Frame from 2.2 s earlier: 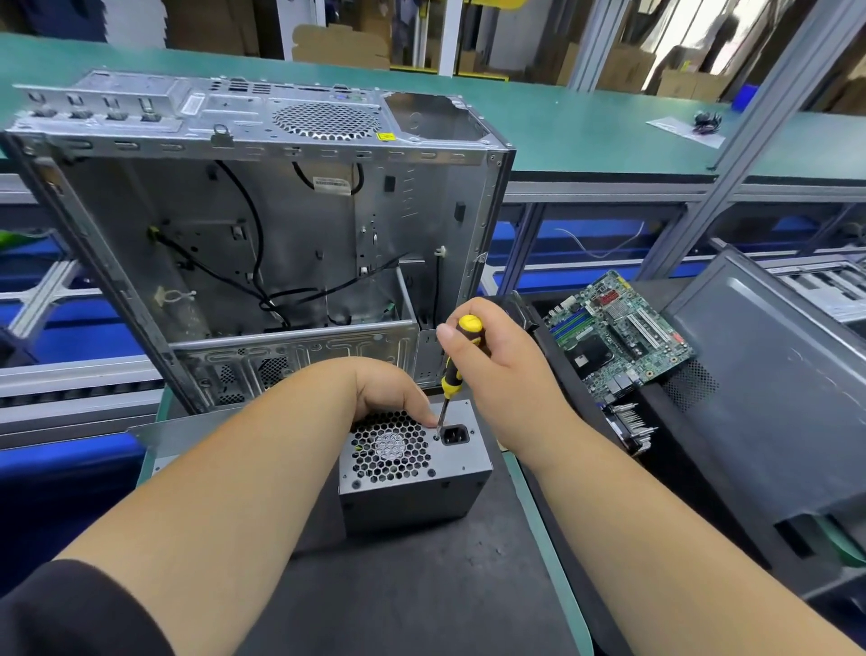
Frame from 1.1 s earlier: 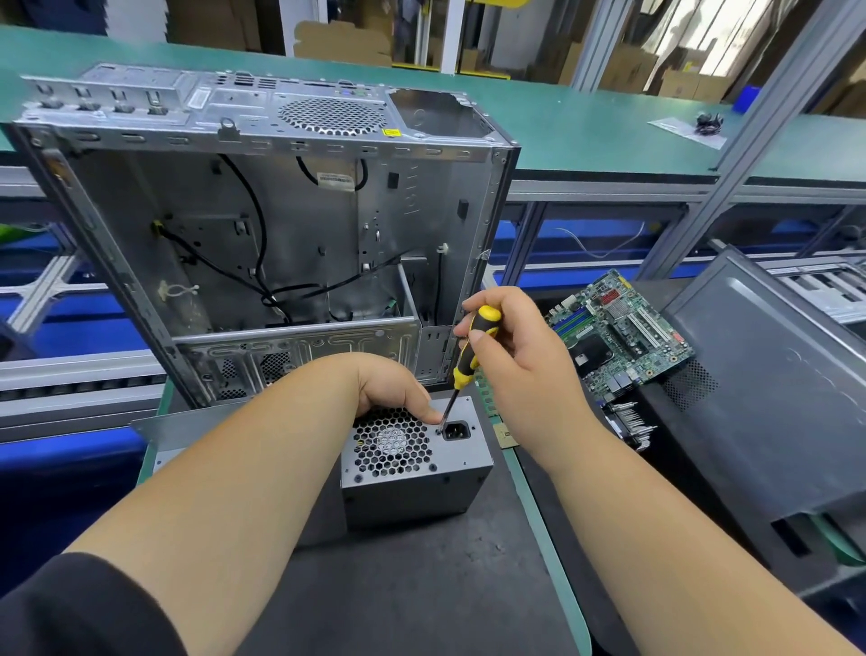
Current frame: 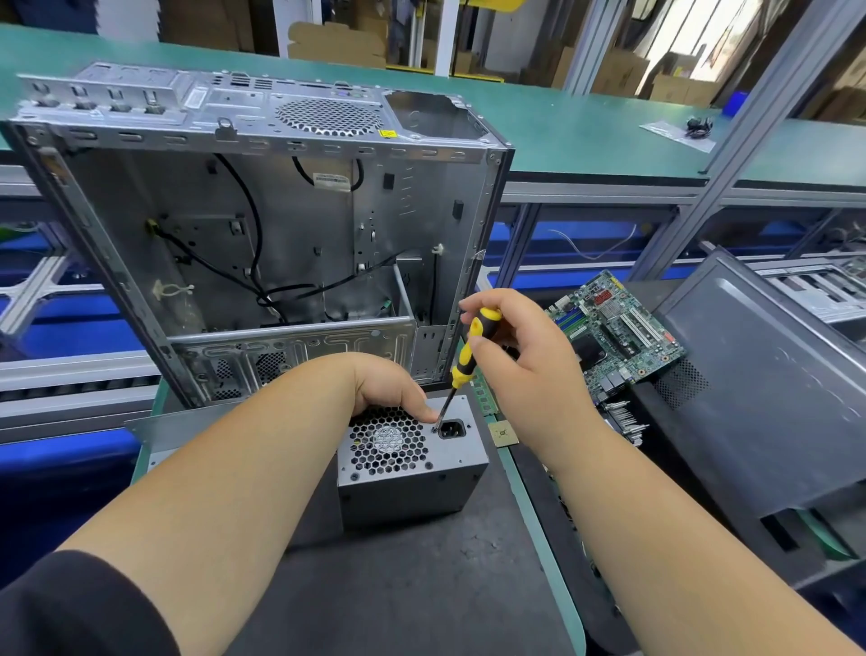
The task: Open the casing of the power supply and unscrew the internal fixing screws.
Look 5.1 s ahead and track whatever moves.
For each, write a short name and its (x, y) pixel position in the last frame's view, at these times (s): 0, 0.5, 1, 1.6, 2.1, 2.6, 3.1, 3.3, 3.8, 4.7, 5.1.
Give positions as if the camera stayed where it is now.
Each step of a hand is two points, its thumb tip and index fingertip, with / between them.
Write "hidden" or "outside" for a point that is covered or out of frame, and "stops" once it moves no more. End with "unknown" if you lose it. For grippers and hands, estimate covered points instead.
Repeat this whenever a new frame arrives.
yellow and black screwdriver: (464, 368) (461, 367) (475, 366) (520, 362) (648, 377) (698, 389) (646, 380) (596, 375) (521, 364) (451, 345) (437, 345)
grey power supply unit: (410, 461) (410, 462) (417, 464) (417, 464) (417, 464) (417, 464) (417, 464) (432, 467) (414, 467) (423, 465) (423, 462)
left hand: (428, 420)/(419, 414) (435, 417)/(432, 409) (424, 428)/(441, 417) (450, 422)/(450, 425) (574, 450)/(586, 446) (627, 461)/(629, 444) (519, 421)/(521, 399) (430, 422)/(414, 393) (392, 429)/(379, 406) (444, 409)/(419, 397) (425, 404)/(413, 398)
right hand: (477, 338)/(460, 310) (459, 339)/(456, 315) (477, 334)/(478, 308) (534, 327)/(540, 312) (668, 329)/(653, 325) (712, 350)/(705, 347) (654, 345)/(634, 339) (595, 345)/(581, 338) (507, 344)/(505, 328) (443, 316)/(435, 299) (426, 323)/(419, 299)

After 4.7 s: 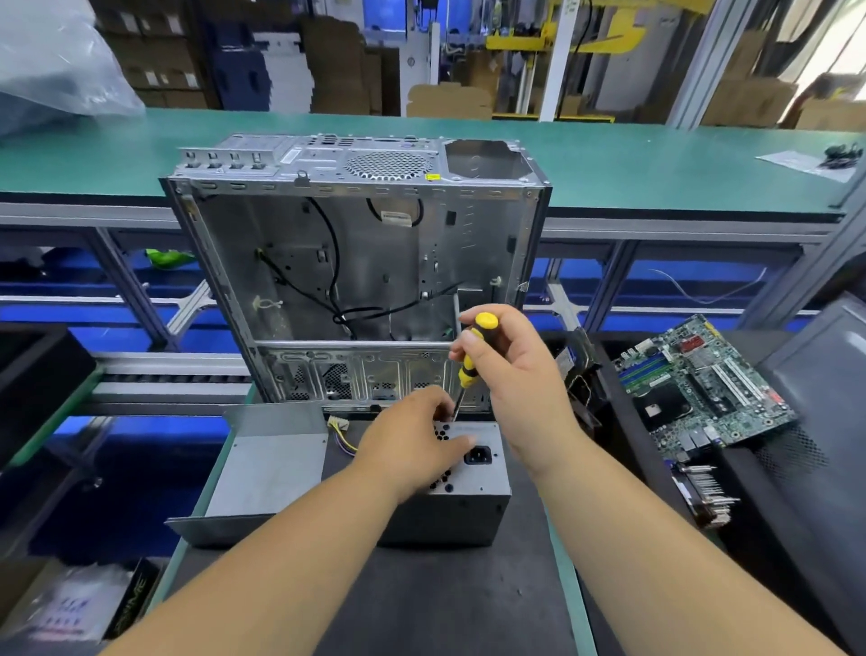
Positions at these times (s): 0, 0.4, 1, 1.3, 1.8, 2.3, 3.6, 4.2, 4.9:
yellow and black screwdriver: (470, 368) (458, 367) (451, 365) stops
left hand: (474, 435)/(451, 419) (456, 427)/(444, 419) (449, 420)/(439, 428) stops
right hand: (465, 339)/(458, 323) (451, 345)/(444, 322) (452, 320)/(445, 329) (449, 320)/(437, 331) (451, 316)/(440, 338) (469, 304)/(439, 329) (455, 309)/(434, 324) (450, 308)/(437, 323) (457, 306)/(449, 322)

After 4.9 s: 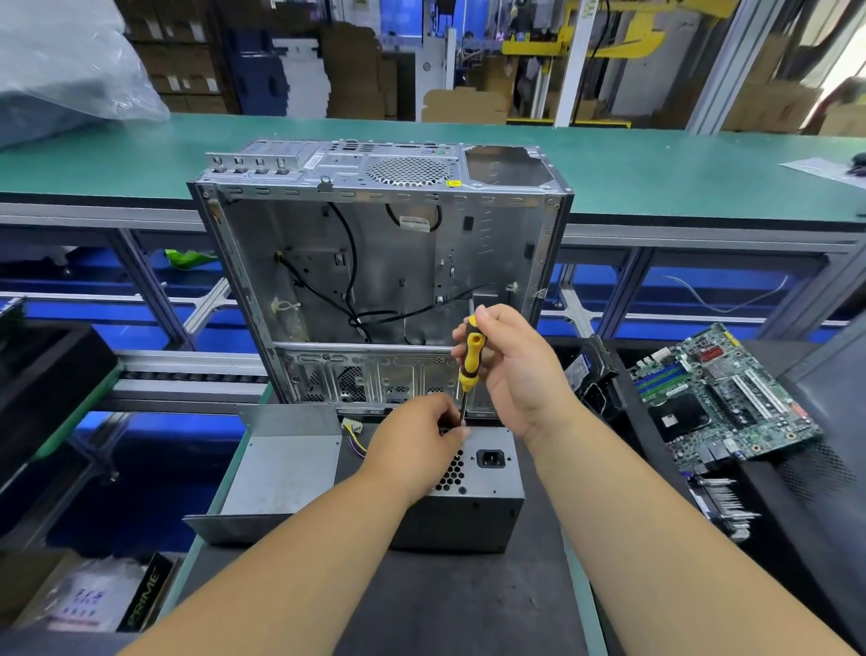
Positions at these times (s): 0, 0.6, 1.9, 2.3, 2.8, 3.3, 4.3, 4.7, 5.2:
right hand: (475, 312)/(467, 328) (480, 311)/(470, 329) (480, 312)/(471, 332) (489, 306)/(447, 335) (476, 306)/(460, 329) (478, 315)/(472, 334) (480, 311)/(465, 331) (491, 299)/(450, 336) (495, 302)/(461, 330)

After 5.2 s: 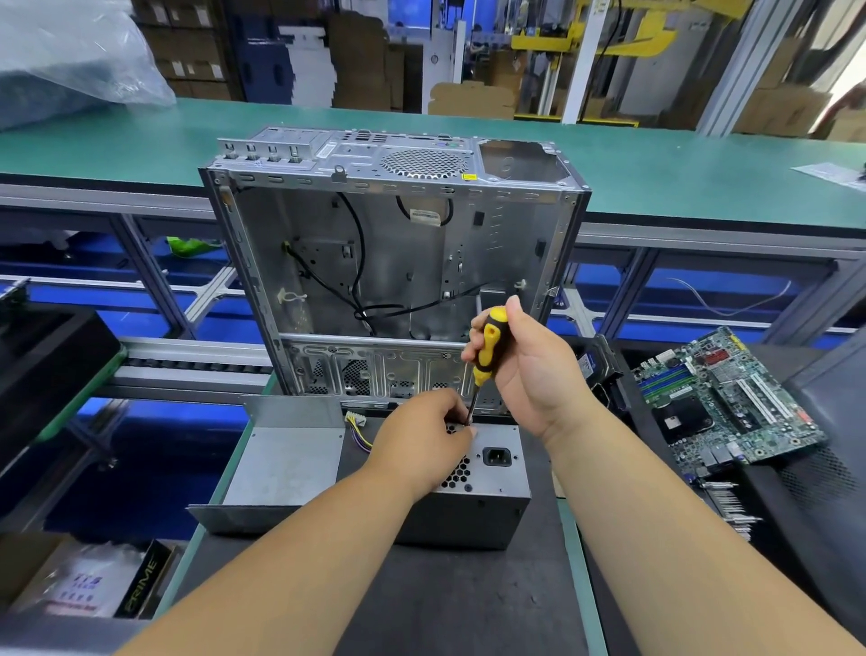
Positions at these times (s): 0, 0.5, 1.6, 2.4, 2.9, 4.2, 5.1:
yellow and black screwdriver: (484, 367) (481, 367) (488, 376) (484, 377) (518, 384) (479, 418) (604, 431)
left hand: (471, 422)/(465, 420) (470, 423)/(462, 423) (465, 424)/(465, 425) (469, 421)/(463, 425) (475, 420)/(470, 425) (437, 420)/(458, 417) (452, 416)/(489, 402)
right hand: (507, 299)/(473, 326) (491, 309)/(475, 329) (516, 304)/(481, 343) (524, 307)/(469, 353) (529, 345)/(520, 383) (456, 426)/(472, 426) (586, 435)/(588, 434)

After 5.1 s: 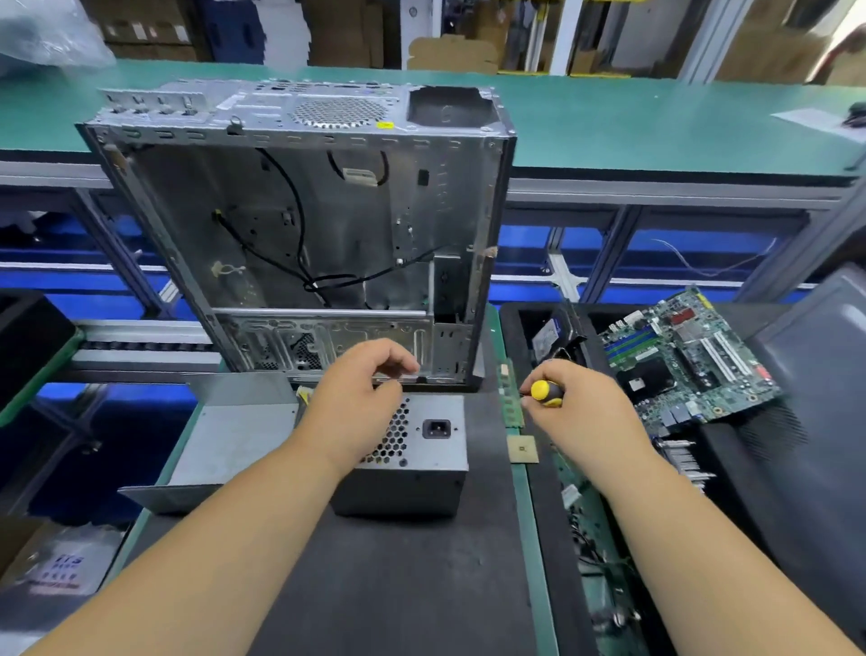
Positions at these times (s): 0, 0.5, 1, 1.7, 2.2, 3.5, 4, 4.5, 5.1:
yellow and black screwdriver: (544, 394) (628, 470) (627, 387) (400, 400) (390, 420) (398, 402) (385, 412) (398, 400) (388, 406)
grey power supply unit: (403, 456) (403, 456) (403, 456) (383, 467) (376, 468) (389, 474) stops
left hand: (385, 385)/(418, 369) (565, 444)/(602, 440) (471, 431)/(510, 420) (405, 472)/(393, 446) (398, 467)/(392, 452) (408, 468)/(398, 462) (410, 466)/(396, 459) (411, 467)/(399, 460) (410, 465)/(405, 458)
right hand: (527, 398)/(527, 397) (618, 476)/(629, 471) (605, 394)/(605, 393) (391, 376)/(387, 355) (389, 396)/(378, 377) (400, 335)/(385, 363) (377, 343)/(364, 378) (394, 323)/(380, 354) (381, 335)/(382, 365)

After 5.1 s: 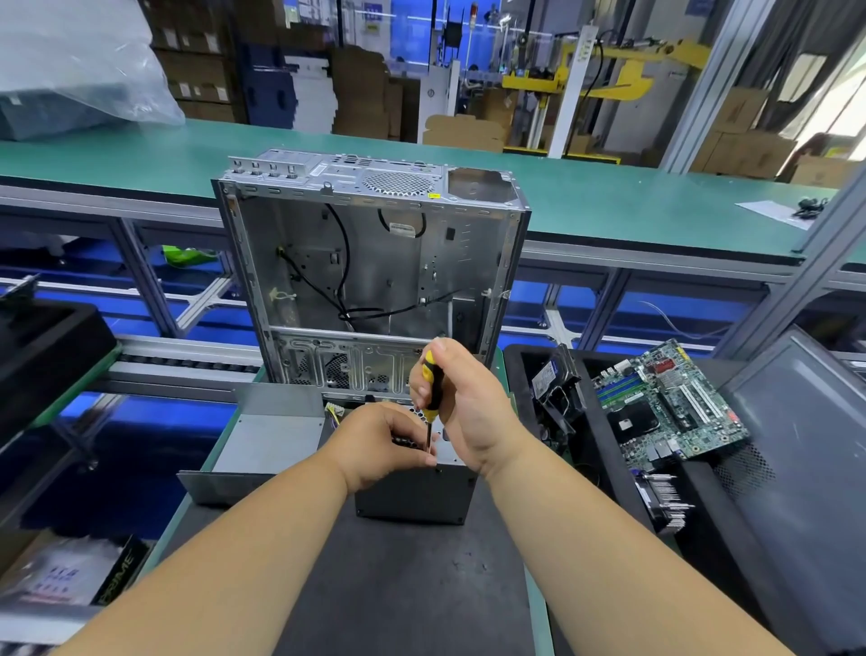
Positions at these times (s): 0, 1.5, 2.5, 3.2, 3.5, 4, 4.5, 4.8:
right hand: (431, 347)/(429, 370) (426, 339)/(419, 365) (433, 341)/(423, 366) (432, 340)/(429, 366) (446, 332)/(422, 364) (430, 342)/(427, 365) (426, 335)/(412, 366) (431, 341)/(430, 361)

